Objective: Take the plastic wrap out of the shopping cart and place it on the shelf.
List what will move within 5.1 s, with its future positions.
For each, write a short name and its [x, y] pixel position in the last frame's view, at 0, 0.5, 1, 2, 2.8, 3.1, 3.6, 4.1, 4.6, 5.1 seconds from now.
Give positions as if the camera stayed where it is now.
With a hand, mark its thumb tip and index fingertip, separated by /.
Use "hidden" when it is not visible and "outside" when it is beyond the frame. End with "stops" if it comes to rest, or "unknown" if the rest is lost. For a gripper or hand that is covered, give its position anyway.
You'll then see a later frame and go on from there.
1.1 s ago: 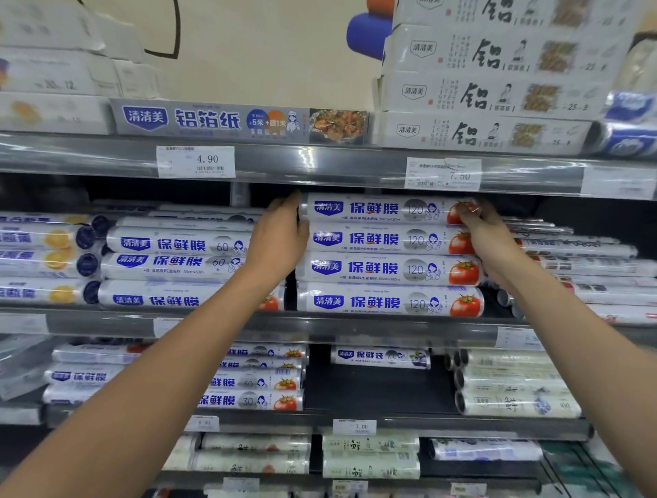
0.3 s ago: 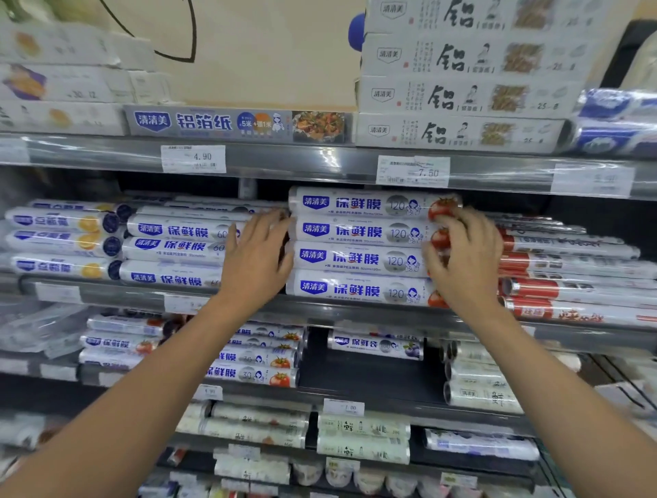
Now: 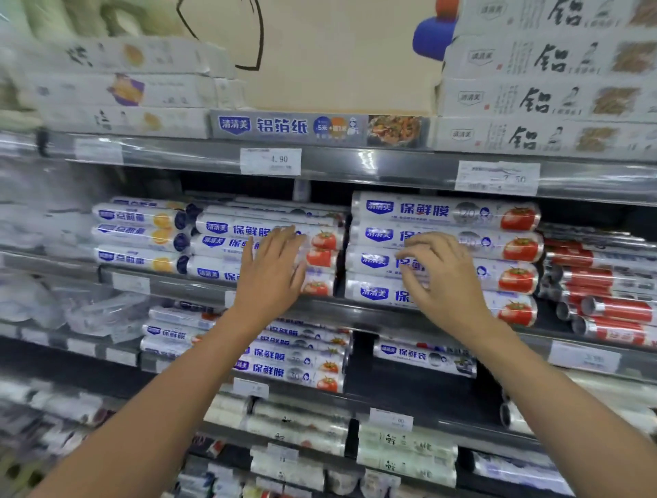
left hand: [300, 265]/[301, 237] [214, 278]/[206, 239] [206, 283]/[202, 246] [187, 313]/[195, 286] [222, 347]/[227, 339] [227, 339]/[230, 322] [227, 342]/[232, 331] [197, 347]/[211, 337] [145, 323]/[156, 305] [139, 331]/[144, 313]
right hand: [405, 266]/[401, 255] [262, 244]/[272, 213] [264, 254]/[276, 221] [252, 271]/[264, 239] [323, 361]/[340, 351] [321, 358]/[338, 349] [327, 354]/[343, 349] [312, 345]/[323, 339] [204, 312]/[215, 321] [205, 320]/[215, 314]

